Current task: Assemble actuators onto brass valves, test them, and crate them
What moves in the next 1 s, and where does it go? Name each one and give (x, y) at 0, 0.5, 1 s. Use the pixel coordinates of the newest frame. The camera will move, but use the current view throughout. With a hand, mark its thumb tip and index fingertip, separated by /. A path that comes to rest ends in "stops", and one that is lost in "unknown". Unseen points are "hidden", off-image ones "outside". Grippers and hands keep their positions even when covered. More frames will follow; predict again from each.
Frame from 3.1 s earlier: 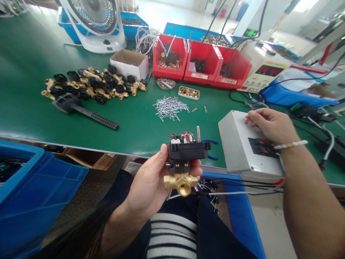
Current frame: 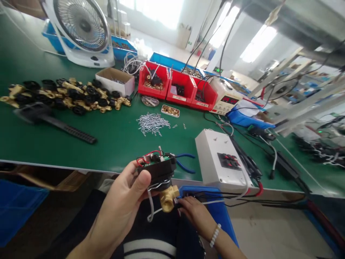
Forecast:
right hand: (181, 209)/(176, 203) (177, 214)/(174, 208) (177, 217)/(172, 211)

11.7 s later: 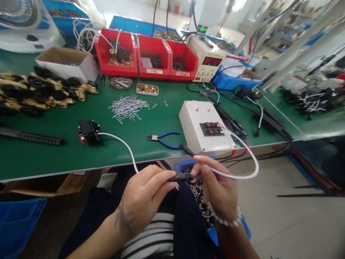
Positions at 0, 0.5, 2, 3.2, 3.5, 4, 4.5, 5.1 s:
black actuator with green circuit board and white lead: (89, 132) (89, 132) (94, 133) (119, 166) (124, 163) (128, 163) (126, 141) (118, 140)
brass valve with round black collar: hidden hidden hidden hidden hidden hidden (50, 85) (107, 125)
white test cable with black connector: (253, 175) (261, 166) (207, 163) hidden hidden hidden hidden hidden
left hand: (173, 181)/(176, 175) (164, 179)/(169, 177) (95, 128)/(84, 129) (140, 186)/(123, 147) (141, 186)/(126, 147) (127, 161)/(132, 157) (74, 96)/(70, 90) (118, 126)/(104, 118)
right hand: (204, 167)/(195, 157) (212, 174)/(211, 170) (211, 130)/(204, 132) (209, 94)/(205, 98) (179, 153)/(174, 110) (135, 185)/(134, 146) (129, 143)/(137, 132) (132, 159)/(138, 135)

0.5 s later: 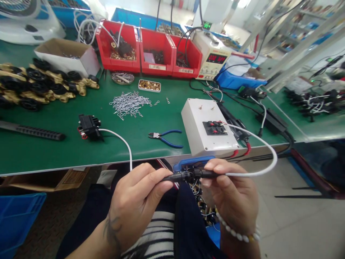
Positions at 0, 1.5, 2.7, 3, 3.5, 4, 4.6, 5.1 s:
black actuator with green circuit board and white lead: (89, 127) (94, 129) (122, 163) (128, 160) (131, 160) (127, 138) (120, 137) (120, 137)
brass valve with round black collar: hidden hidden hidden hidden hidden (49, 77) (108, 121) (139, 166)
white test cable with black connector: (271, 168) (210, 162) hidden hidden hidden hidden hidden hidden
left hand: (167, 178)/(172, 175) (96, 124)/(85, 124) (142, 184)/(126, 144) (143, 185)/(129, 143) (129, 158)/(135, 154) (75, 90)/(70, 84) (120, 122)/(105, 114) (148, 181)/(146, 149)
right hand: (217, 174)/(216, 170) (216, 129)/(209, 131) (214, 92)/(210, 96) (184, 151)/(180, 106) (137, 183)/(137, 143) (130, 140)/(139, 129) (134, 156)/(141, 132) (140, 185)/(136, 160)

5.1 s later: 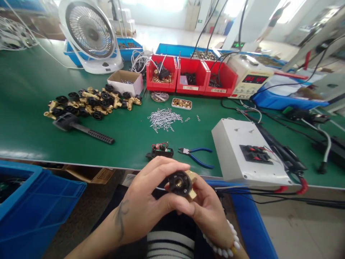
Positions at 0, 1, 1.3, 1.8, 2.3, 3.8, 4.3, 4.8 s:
black actuator with green circuit board and white lead: (161, 152) (161, 152) (167, 152) (163, 148) (167, 168) (155, 153) (161, 162) (162, 163)
brass valve with round black collar: (182, 184) (193, 176) (198, 181) (182, 183) (185, 191) (172, 190) (174, 192) (176, 195)
left hand: (195, 203)/(190, 170) (175, 172)/(167, 145) (173, 157)/(166, 141) (150, 138)/(162, 131) (177, 186)/(160, 146) (141, 150)/(148, 134) (161, 168)/(160, 136) (162, 169)/(162, 135)
right hand: (183, 204)/(175, 176) (185, 187)/(194, 167) (193, 192)/(197, 168) (189, 194)/(180, 174) (185, 197)/(176, 172) (179, 198)/(171, 175) (183, 190)/(167, 177) (185, 190)/(167, 177)

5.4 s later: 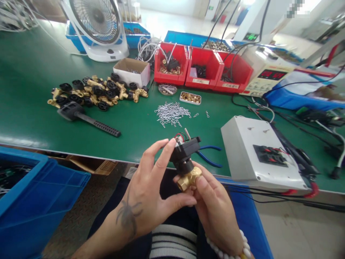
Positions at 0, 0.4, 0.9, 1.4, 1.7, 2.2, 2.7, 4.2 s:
black actuator with green circuit board and white lead: (185, 150) (196, 159) (194, 159) (167, 146) (167, 145) (173, 151) (177, 155) (172, 147)
brass valve with round black collar: (188, 176) (205, 195) (202, 189) (174, 160) (173, 161) (181, 172) (185, 179) (176, 162)
small metal retaining clip: hidden hidden hidden hidden (179, 122) (181, 153) (178, 162) (174, 150)
left hand: (192, 192)/(174, 138) (198, 200)/(187, 150) (199, 196)/(186, 155) (174, 164)/(163, 139) (174, 166)/(162, 139) (181, 178)/(165, 141) (185, 182)/(175, 144) (176, 168)/(171, 139)
right hand: (197, 172)/(183, 162) (247, 156)/(204, 141) (225, 144)/(195, 147) (182, 120)/(181, 117) (182, 125)/(176, 123) (183, 150)/(185, 148) (184, 157)/(181, 161) unknown

